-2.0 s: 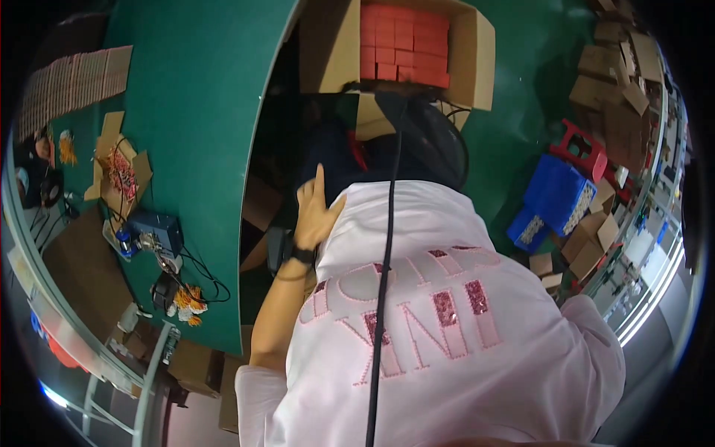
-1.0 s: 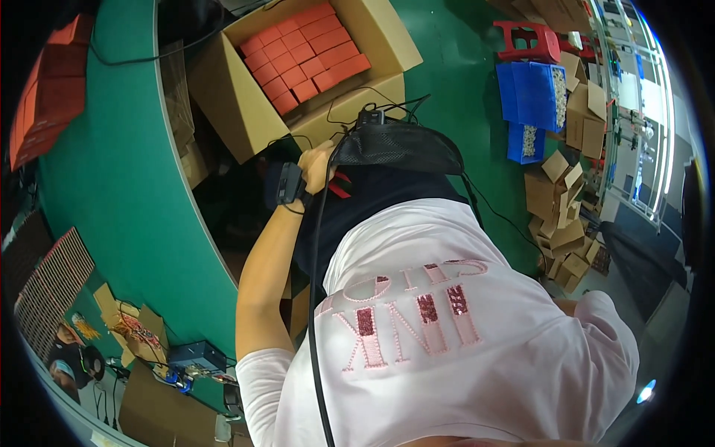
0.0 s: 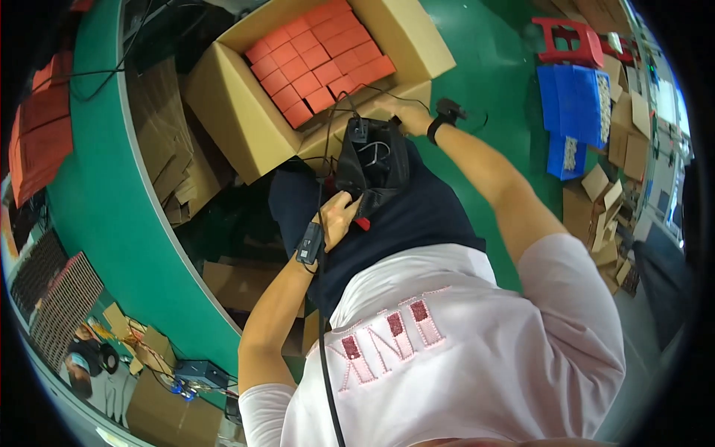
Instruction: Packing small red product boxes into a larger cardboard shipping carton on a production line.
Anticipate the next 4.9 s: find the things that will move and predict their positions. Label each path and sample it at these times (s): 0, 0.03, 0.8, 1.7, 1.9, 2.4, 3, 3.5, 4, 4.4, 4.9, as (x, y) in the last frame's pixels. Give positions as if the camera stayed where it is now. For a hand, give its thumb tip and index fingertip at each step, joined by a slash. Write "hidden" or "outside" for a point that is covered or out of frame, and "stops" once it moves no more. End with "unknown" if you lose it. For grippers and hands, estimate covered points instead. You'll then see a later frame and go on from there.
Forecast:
black waist bag: (373, 163) (368, 163) hidden (115, 317) (126, 319) (133, 312) (139, 305) stops
black wrist camera with strap: hidden hidden hidden hidden hidden hidden hidden hidden (118, 314) (101, 304) (140, 301)
left hand: (345, 213)/(365, 195) (345, 213)/(364, 196) (244, 431)/(227, 435) (158, 313)/(139, 311) (164, 315)/(143, 312) (189, 324)/(159, 328) (176, 322)/(153, 320) (175, 336)/(175, 337) (159, 387)/(150, 374) (145, 358)/(114, 348) (169, 343)/(163, 336)

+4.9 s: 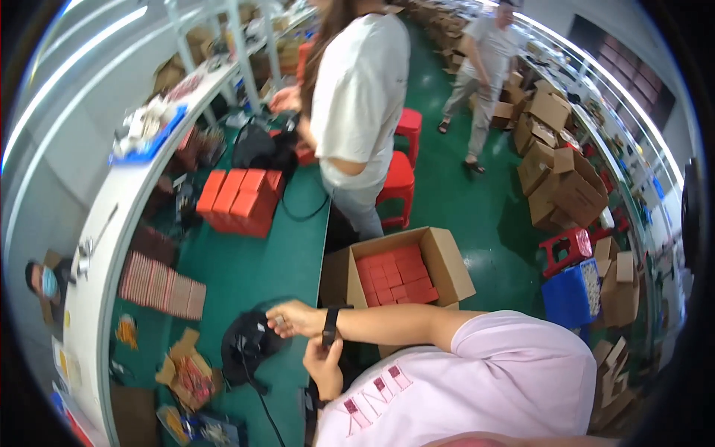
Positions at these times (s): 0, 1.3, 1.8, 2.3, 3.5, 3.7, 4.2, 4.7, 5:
black wrist camera with strap: (333, 320) hidden (222, 429) (227, 405) stops
left hand: (340, 340)/(332, 339) (308, 381)/(318, 388) (206, 429)/(213, 433) (228, 402)/(212, 405) (342, 408)/(329, 405) (341, 397)/(329, 389) (326, 386)/(320, 382) (319, 390)/(314, 392) (302, 384)/(305, 387)
right hand: (268, 312)/(267, 318) (343, 383)/(330, 386) (330, 368)/(312, 363) (318, 354)/(307, 347) (324, 409)/(312, 405) (315, 425)/(308, 420) (291, 396)/(279, 392) (309, 421)/(285, 414) (303, 417)/(281, 409)

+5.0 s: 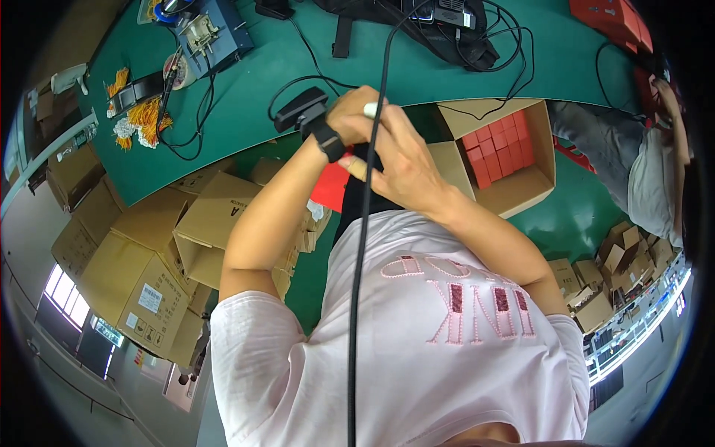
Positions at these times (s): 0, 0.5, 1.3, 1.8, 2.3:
black wrist camera with strap: hidden (309, 125) (278, 150) (304, 96) (311, 63)
left hand: (398, 116)/(391, 116) (345, 48)/(353, 47) (306, 105)/(315, 90) (317, 49)/(318, 47) (303, 81)/(298, 43)
right hand: (352, 159)/(353, 121) (339, 149)/(320, 122) (326, 40)/(334, 50) (333, 95)/(342, 82) (345, 72)/(347, 60)

